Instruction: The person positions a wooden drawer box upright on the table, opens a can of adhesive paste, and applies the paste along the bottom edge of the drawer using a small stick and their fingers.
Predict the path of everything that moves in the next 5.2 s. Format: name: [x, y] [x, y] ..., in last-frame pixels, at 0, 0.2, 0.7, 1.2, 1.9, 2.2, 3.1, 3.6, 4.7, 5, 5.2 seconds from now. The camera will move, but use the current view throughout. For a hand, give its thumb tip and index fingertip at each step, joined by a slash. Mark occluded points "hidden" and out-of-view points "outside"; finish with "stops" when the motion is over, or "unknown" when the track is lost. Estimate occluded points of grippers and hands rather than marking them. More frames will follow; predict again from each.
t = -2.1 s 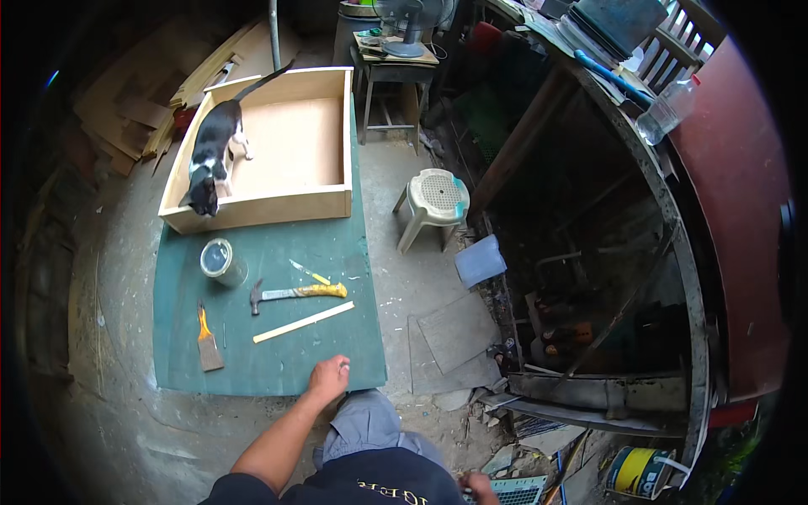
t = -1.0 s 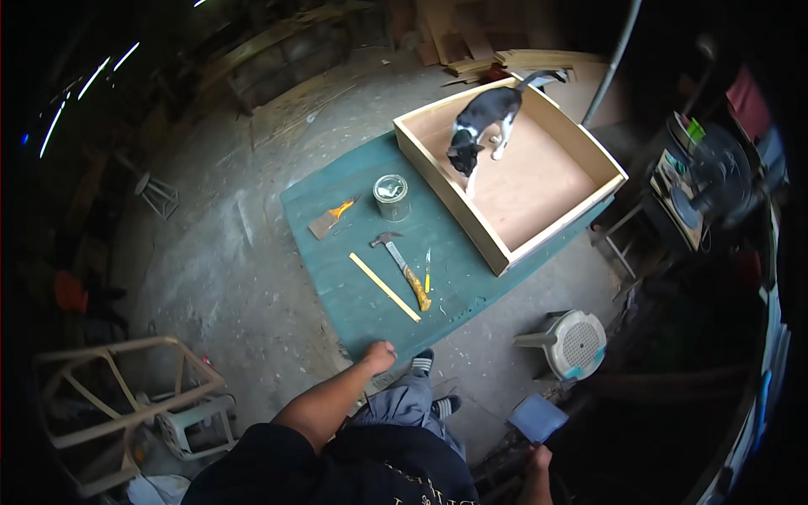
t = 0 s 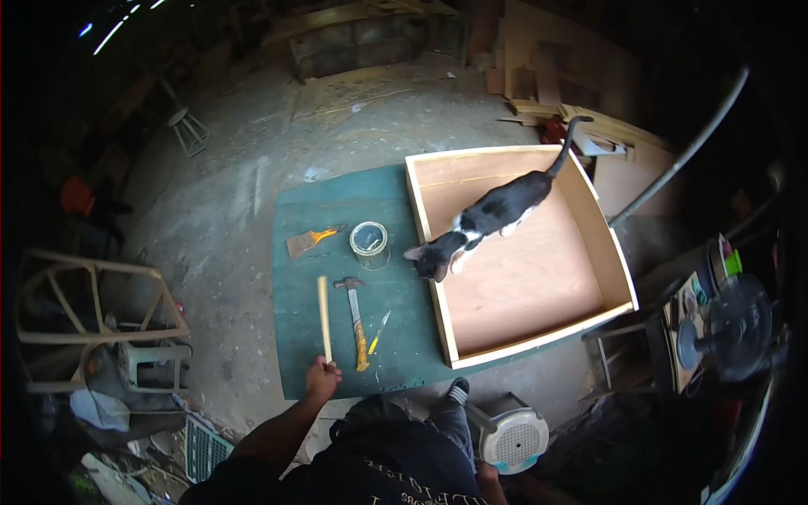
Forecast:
wooden drawer box: [518, 252] [518, 252] [518, 252] [518, 252] [518, 252] [518, 252] [518, 252] [518, 252] [507, 248] [504, 248] [500, 253]
thin wooden strip: [324, 323] [386, 323] [437, 253] [454, 181] [538, 200] [526, 234] [375, 233] [401, 299] [410, 304] stops
left hand: [332, 367]/[333, 368] [367, 371]/[368, 371] [424, 311]/[428, 317] [434, 245]/[440, 252] [489, 239]/[487, 244] [481, 241]/[483, 235] [385, 287]/[392, 291] [397, 341]/[382, 339] [416, 344]/[401, 347] [422, 342]/[406, 345] [426, 345]/[412, 348]
right hand: [480, 457]/[475, 458] [523, 417]/[518, 416] [526, 391]/[522, 391] [527, 421]/[521, 422] [552, 380]/[545, 381] [546, 399]/[539, 401] [553, 398]/[548, 400] [567, 352]/[565, 355] [593, 274]/[603, 272] [599, 271]/[606, 269] [601, 274]/[608, 271]

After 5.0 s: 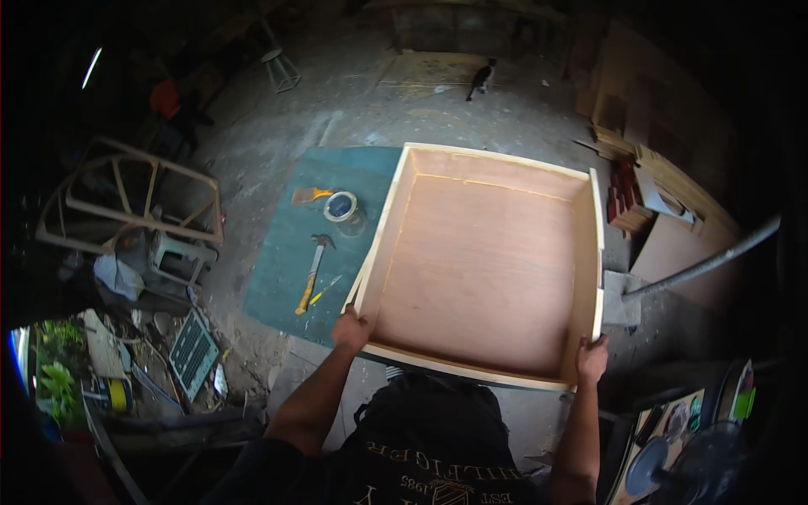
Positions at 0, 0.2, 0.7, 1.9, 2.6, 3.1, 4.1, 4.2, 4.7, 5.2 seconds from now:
can of adhesive paste: [346, 213] [346, 213] [346, 213] [346, 213] [346, 213] [346, 213] [342, 218] [337, 228] [323, 297] [332, 325]
round metal can lid: [340, 206] [340, 206] [340, 206] [340, 206] [340, 206] [340, 206] [336, 208] [329, 218] [314, 289] [327, 322]
left hand: [364, 318]/[352, 314] [365, 322]/[355, 319] [363, 319]/[350, 315] [451, 382]/[472, 373] [333, 319]/[333, 311] [342, 248]/[326, 229] [345, 225]/[328, 195] [339, 234]/[320, 204] [329, 304]/[301, 276] [346, 334]/[319, 314]
right hand: [584, 337]/[596, 339] [585, 342]/[597, 343] [588, 338]/[597, 343] [517, 412]/[534, 382] [479, 359]/[495, 341] [483, 362]/[492, 364] [465, 363]/[478, 365] [466, 363]/[478, 363] [465, 359]/[477, 362] [469, 367]/[479, 361]

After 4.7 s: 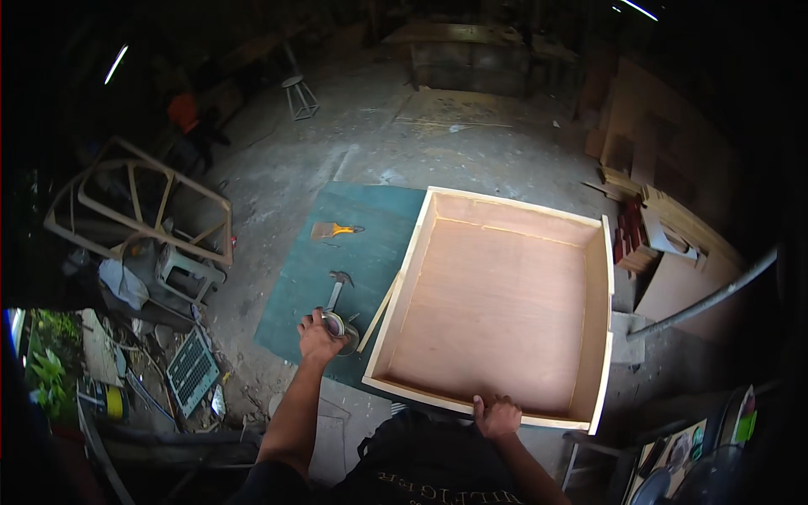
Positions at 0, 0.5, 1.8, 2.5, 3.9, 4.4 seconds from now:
can of adhesive paste: [340, 333] [346, 361] [330, 355] [326, 348] [343, 307] [339, 328]
round metal can lid: [332, 326] [342, 358] [330, 351] [325, 347] [338, 295] [333, 323]
left hand: [345, 341]/[318, 311] [359, 371]/[332, 349] [339, 361]/[318, 337] [331, 355]/[316, 335] [355, 315]/[327, 283] [390, 377]/[382, 361]
right hand: [477, 399]/[488, 402] [481, 406]/[491, 401] [435, 458]/[437, 458] [431, 438]/[434, 436] [533, 434]/[543, 428] [535, 415]/[547, 406]

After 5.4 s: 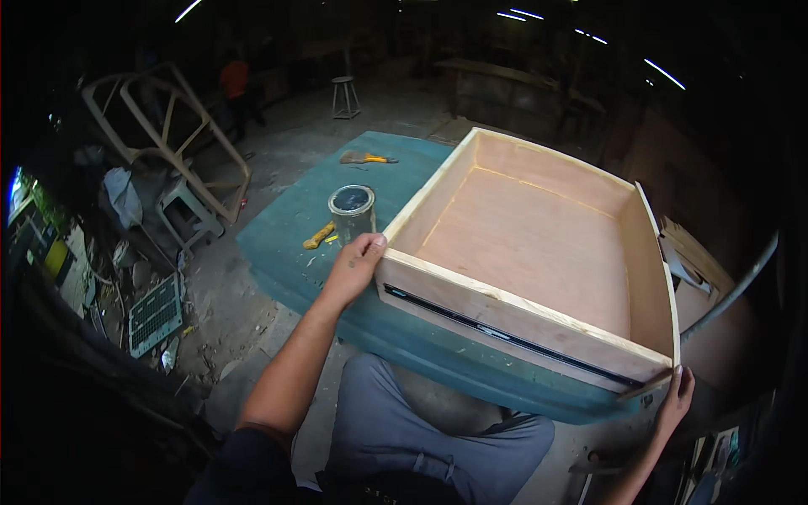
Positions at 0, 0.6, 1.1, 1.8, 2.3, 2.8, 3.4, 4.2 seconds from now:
wooden drawer box: [537, 259] [525, 253] [528, 251] [528, 256] [542, 258] [553, 267] [552, 269] [536, 249]
left hand: [380, 238]/[383, 238] [386, 276]/[384, 261] [380, 274]/[380, 265] [377, 271]/[378, 267] [352, 259]/[349, 236] [378, 249]/[365, 226] [367, 268]/[355, 248] [381, 284]/[369, 279]
right hand: [678, 372]/[685, 368] [562, 331]/[588, 315] [579, 339]/[602, 329] [579, 331]/[603, 333] [573, 326]/[589, 328] [574, 329]/[590, 330] [571, 330]/[591, 331] [488, 303]/[519, 302]

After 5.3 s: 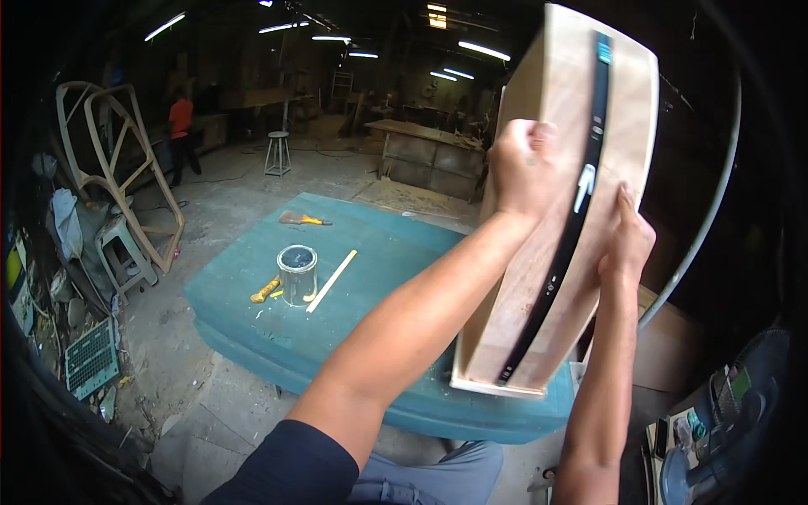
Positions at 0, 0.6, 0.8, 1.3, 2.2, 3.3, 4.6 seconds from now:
wooden drawer box: [562, 208] [501, 250] [519, 249] [513, 232] [488, 319] stops
can of adhesive paste: [298, 276] [298, 276] [298, 276] [298, 276] [400, 442] [464, 489] [478, 479]
round metal can lid: [297, 258] [297, 258] [297, 258] [297, 258] [390, 425] [343, 312] [363, 332]
small yellow-handled knife: [276, 294] [276, 294] [276, 294] [276, 294] [276, 294] [276, 294] [371, 388]
left hand: [544, 122]/[538, 128] [472, 184]/[457, 179] [448, 280]/[434, 256] [348, 281]/[325, 259] [398, 456]/[399, 402] [359, 325]/[339, 293] [350, 390]/[359, 385]
right hand: [623, 186]/[608, 198] [552, 242]/[535, 257] [540, 270]/[541, 271] [469, 407]/[492, 387] [391, 483]/[434, 429] [443, 504]/[491, 472] [460, 491]/[510, 460]

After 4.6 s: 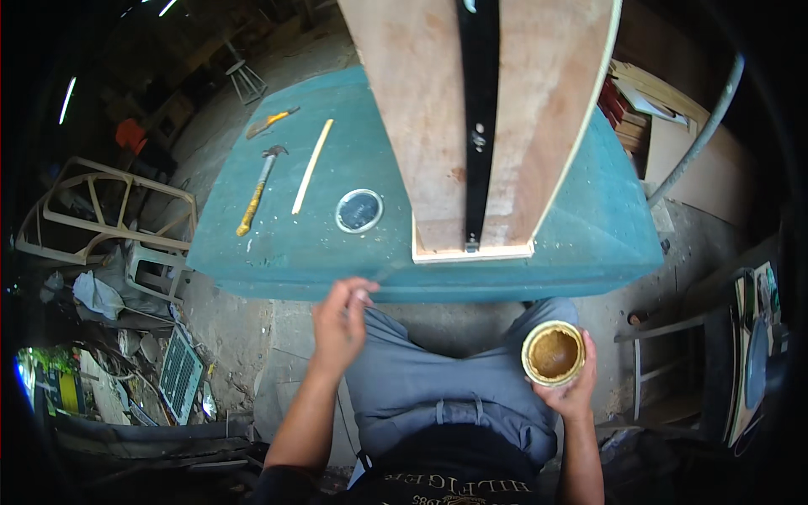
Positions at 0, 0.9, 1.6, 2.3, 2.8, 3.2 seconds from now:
can of adhesive paste: [553, 355] [502, 368] [472, 335] [476, 326] [564, 334] [574, 345]
small yellow-handled knife: [376, 284] hidden [432, 341] [393, 259] [401, 255] [405, 255]
left hand: [359, 292]/[367, 281] [500, 371]/[503, 366] [421, 341]/[426, 335] [385, 263]/[388, 254] [379, 266]/[390, 257] [383, 268]/[399, 258]
right hand: [533, 375]/[587, 329] [489, 391]/[520, 337] [457, 366]/[499, 304] [460, 355]/[506, 295] [536, 359]/[595, 313] [546, 364]/[607, 328]

